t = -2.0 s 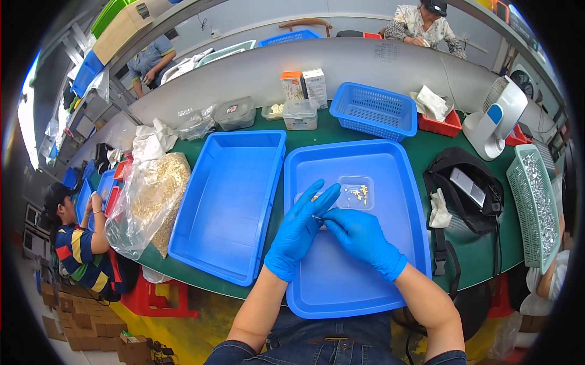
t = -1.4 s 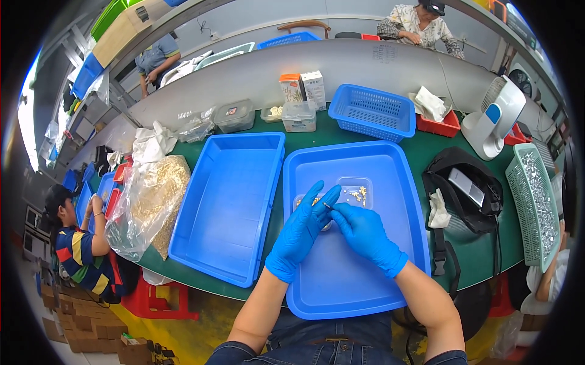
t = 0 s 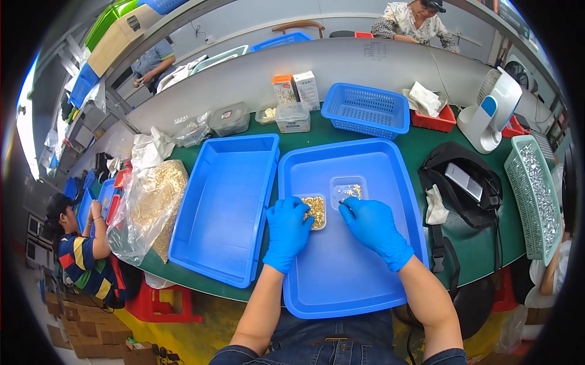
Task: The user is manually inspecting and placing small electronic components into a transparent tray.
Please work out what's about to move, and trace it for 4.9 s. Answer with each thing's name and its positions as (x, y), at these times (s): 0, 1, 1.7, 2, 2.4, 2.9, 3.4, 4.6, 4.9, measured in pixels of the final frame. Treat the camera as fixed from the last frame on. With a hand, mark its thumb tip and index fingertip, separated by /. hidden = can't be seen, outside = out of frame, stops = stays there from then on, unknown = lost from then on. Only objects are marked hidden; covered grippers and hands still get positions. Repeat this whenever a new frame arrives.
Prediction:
thin black metal-tipped tool: (346, 205) (327, 211) (331, 211) (333, 213) (333, 198) (330, 198) (340, 199) (329, 211) (328, 210)
tiny gold component: hidden (317, 210) (319, 210) (321, 211) (326, 193) (325, 194) (336, 196) hidden hidden
left hand: (310, 215)/(307, 206) (310, 211)/(313, 204) (315, 214)/(314, 199) (316, 215)/(315, 196) (312, 204)/(310, 183) (300, 199)/(308, 180) (310, 202)/(314, 186) (311, 217)/(310, 208) (310, 212)/(309, 205)
right hand: (342, 209)/(345, 207) (329, 216)/(329, 208) (329, 215)/(331, 210) (330, 215)/(332, 210) (334, 210)/(333, 205) (331, 213)/(326, 207) (343, 205)/(344, 201) (337, 216)/(332, 209) (336, 218)/(332, 211)

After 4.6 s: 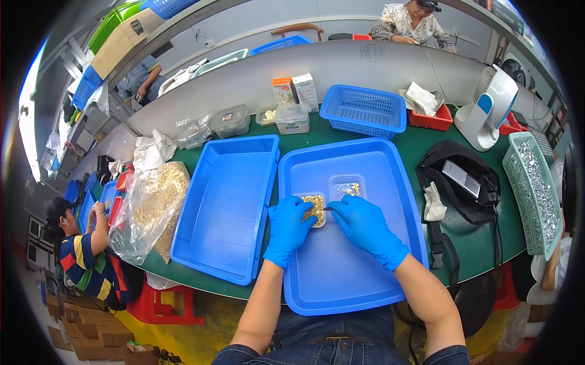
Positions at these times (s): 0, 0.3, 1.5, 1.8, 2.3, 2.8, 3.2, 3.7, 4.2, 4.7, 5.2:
thin black metal-tipped tool: (329, 209) (329, 209) (328, 207) (325, 208) (324, 210) (337, 197) (323, 209) (336, 202) (341, 202) (355, 188) (338, 209)
tiny gold component: hidden hidden (318, 207) (317, 205) (323, 198) (329, 192) (318, 206) (331, 197) hidden hidden hidden
left hand: (312, 215)/(311, 207) (310, 211)/(310, 204) (311, 208)/(314, 199) (313, 208)/(315, 200) (311, 209)/(313, 198) (300, 198)/(313, 181) (295, 196)/(316, 182) (304, 198)/(317, 186) (309, 199)/(321, 186) (312, 218)/(310, 209) (314, 209)/(311, 203)
right hand: (337, 214)/(332, 208) (336, 216)/(332, 210) (331, 212)/(332, 205) (331, 211)/(334, 206) (329, 214)/(331, 208) (332, 209)/(331, 204) (329, 215)/(327, 210) (338, 206)/(342, 204) (344, 206)/(347, 205) (352, 193)/(353, 194) (336, 215)/(335, 207)

